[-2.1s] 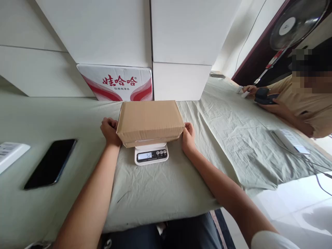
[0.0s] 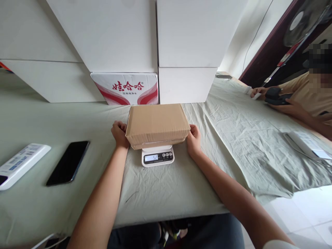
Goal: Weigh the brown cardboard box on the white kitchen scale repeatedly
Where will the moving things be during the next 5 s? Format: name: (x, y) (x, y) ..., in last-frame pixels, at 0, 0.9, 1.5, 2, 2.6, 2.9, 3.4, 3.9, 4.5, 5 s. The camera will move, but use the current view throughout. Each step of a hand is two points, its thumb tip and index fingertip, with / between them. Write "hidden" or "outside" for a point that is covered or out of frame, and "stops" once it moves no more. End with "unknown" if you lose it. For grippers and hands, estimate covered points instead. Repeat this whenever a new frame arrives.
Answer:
brown cardboard box: (158, 125) (159, 118) (155, 109) stops
left hand: (117, 122)/(119, 129) (130, 120)/(129, 129) (136, 123)/(140, 121) (140, 128)/(141, 120) (140, 126)/(136, 114) (132, 121)/(126, 111) (124, 118)/(129, 112) (129, 117)/(131, 112) (129, 117)/(133, 112) (131, 117)/(135, 113)

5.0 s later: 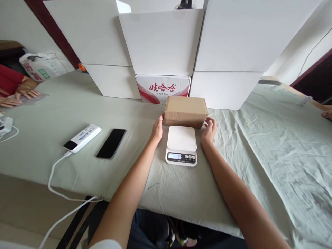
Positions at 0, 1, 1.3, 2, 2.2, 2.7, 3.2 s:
brown cardboard box: (186, 112) (188, 102) (191, 127) stops
left hand: (161, 116)/(164, 112) (154, 111)/(161, 109) unknown
right hand: (210, 120)/(206, 119) (206, 119)/(210, 116) (208, 140)/(215, 135) (223, 139)/(226, 137) (226, 138)/(232, 136) (222, 135)/(227, 136) (223, 131)/(227, 135)

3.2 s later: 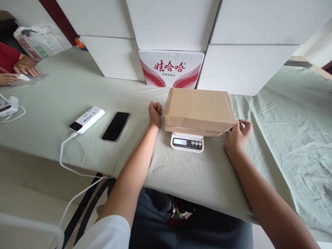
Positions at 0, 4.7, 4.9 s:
left hand: (151, 94)/(154, 111) (168, 100)/(173, 97) (168, 100)/(172, 96)
right hand: (236, 118)/(239, 123) (222, 105)/(221, 105) (221, 107)/(223, 108)

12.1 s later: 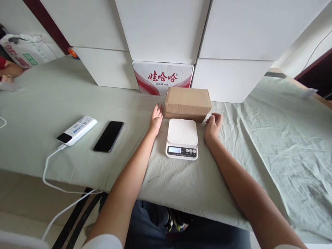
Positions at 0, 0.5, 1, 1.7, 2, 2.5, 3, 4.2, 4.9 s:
brown cardboard box: (188, 104) (188, 104) (192, 99) (189, 119) (190, 119) (189, 118) (189, 118) (189, 99) (186, 102)
left hand: (163, 119)/(156, 101) (163, 119)/(161, 102) (156, 107)/(159, 107) (158, 109)/(157, 117) (158, 107)/(156, 116) (154, 107)/(153, 116) (157, 106)/(155, 116) unknown

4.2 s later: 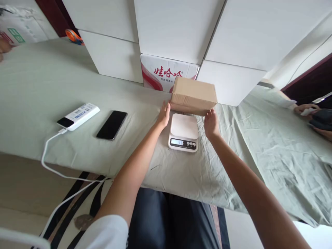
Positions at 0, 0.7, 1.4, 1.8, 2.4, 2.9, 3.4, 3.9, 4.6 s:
brown cardboard box: (193, 97) (189, 100) (189, 100) (189, 101) (191, 95) (194, 111) stops

